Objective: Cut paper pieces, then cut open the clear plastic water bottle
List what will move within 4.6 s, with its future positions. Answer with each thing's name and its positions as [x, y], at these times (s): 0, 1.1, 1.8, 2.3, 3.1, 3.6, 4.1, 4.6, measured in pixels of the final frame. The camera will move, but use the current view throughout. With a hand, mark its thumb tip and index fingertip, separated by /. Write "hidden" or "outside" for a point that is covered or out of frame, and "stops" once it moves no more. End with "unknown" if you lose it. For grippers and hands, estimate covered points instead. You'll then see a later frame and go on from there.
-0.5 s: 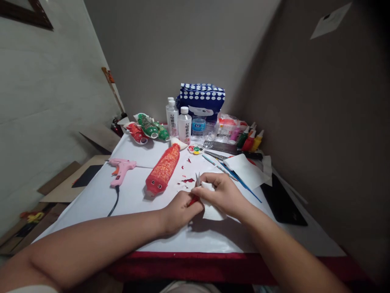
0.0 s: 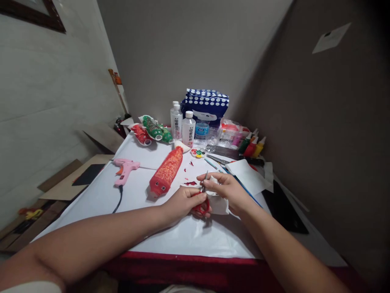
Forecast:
trimmed white paper scrap: [218, 201] [213, 202] [213, 201] [212, 204] [222, 203] [258, 217] [271, 176] [277, 178]
left hand: [212, 194]/[208, 208] [212, 193]/[206, 208] [210, 192]/[207, 206] [212, 192]/[207, 207] [212, 194]/[207, 205] [213, 203]/[207, 216] [210, 202]/[204, 214] [212, 203]/[198, 214]
right hand: [203, 182]/[199, 181] [205, 176]/[198, 183] [204, 174]/[201, 183] [205, 175]/[201, 182] [214, 173]/[209, 172] [235, 183]/[232, 187] [269, 177]/[265, 173] [215, 234]/[209, 210]

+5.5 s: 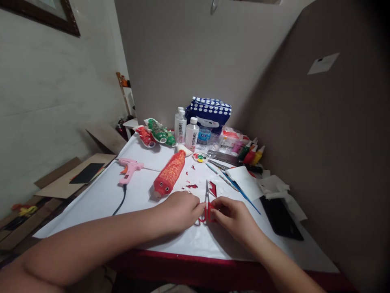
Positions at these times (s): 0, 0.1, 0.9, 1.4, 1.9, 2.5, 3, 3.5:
left hand: [205, 203]/[196, 217] [203, 205]/[194, 219] [124, 152]/[117, 158] [116, 157]/[109, 157] [129, 173]/[112, 178] [131, 176]/[114, 178] [132, 173]/[117, 179] [127, 174]/[114, 181]
right hand: [212, 210]/[208, 213] [211, 211]/[206, 214] [248, 177]/[248, 183] [217, 135]/[218, 128] [211, 131]/[213, 128] unknown

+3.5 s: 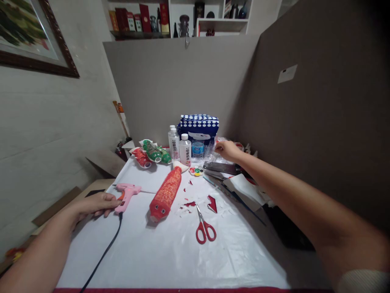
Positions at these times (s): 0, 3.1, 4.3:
clear plastic bottle with blue label: [197, 151] [186, 211] [201, 258]
white paper sheet: [247, 191] hidden [237, 181]
left hand: [124, 201]/[112, 210] [158, 193]/[158, 188] [181, 272]/[217, 247]
right hand: [213, 151]/[213, 147] [208, 168]/[217, 179] [235, 194]/[236, 192]

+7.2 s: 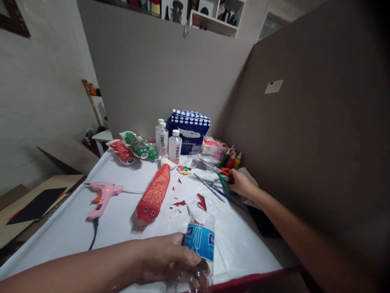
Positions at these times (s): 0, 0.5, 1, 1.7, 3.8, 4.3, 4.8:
clear plastic bottle with blue label: [197, 254] [198, 252] [199, 254] [182, 216] [165, 183] [173, 194] [174, 190]
large red and green scissors: [221, 175] [241, 162] [259, 151] hidden hidden hidden [231, 245]
left hand: [199, 265]/[206, 264] [201, 264]/[208, 261] [204, 267]/[209, 260] [193, 211]/[195, 210] [172, 186]/[169, 183] [177, 208]/[176, 178] [177, 206]/[180, 176]
right hand: [223, 179]/[223, 175] [231, 163]/[230, 160] [246, 146]/[243, 146] unknown

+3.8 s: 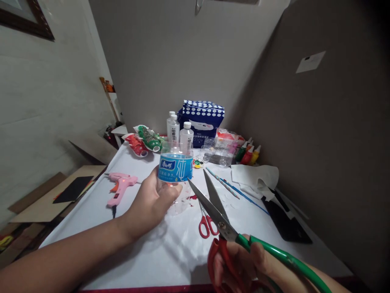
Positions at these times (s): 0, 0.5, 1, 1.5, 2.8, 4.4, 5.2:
clear plastic bottle with blue label: [175, 177] [183, 189] [184, 185] [179, 174] [177, 181] [204, 252] [200, 244]
large red and green scissors: hidden hidden [246, 247] [235, 240] [249, 172] [256, 170] [256, 170]
left hand: [182, 181]/[179, 177] [188, 203]/[187, 172] [188, 201]/[191, 170] [192, 190]/[185, 168] [184, 180]/[183, 181] [212, 244]/[214, 250] [207, 230]/[204, 244]

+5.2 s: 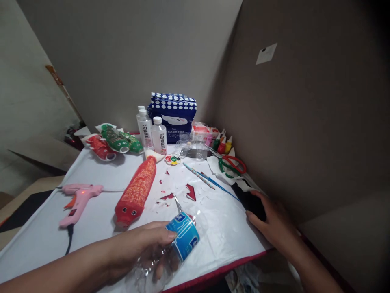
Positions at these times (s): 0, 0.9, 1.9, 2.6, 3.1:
left hand: [176, 234]/[175, 248] [178, 235]/[179, 255] [179, 228]/[180, 252] [180, 235]/[181, 254] [177, 247]/[185, 259]
right hand: [251, 209]/[252, 192] [223, 173]/[225, 169] [277, 224]/[265, 216] [254, 210]/[257, 195] [194, 235]/[190, 207]

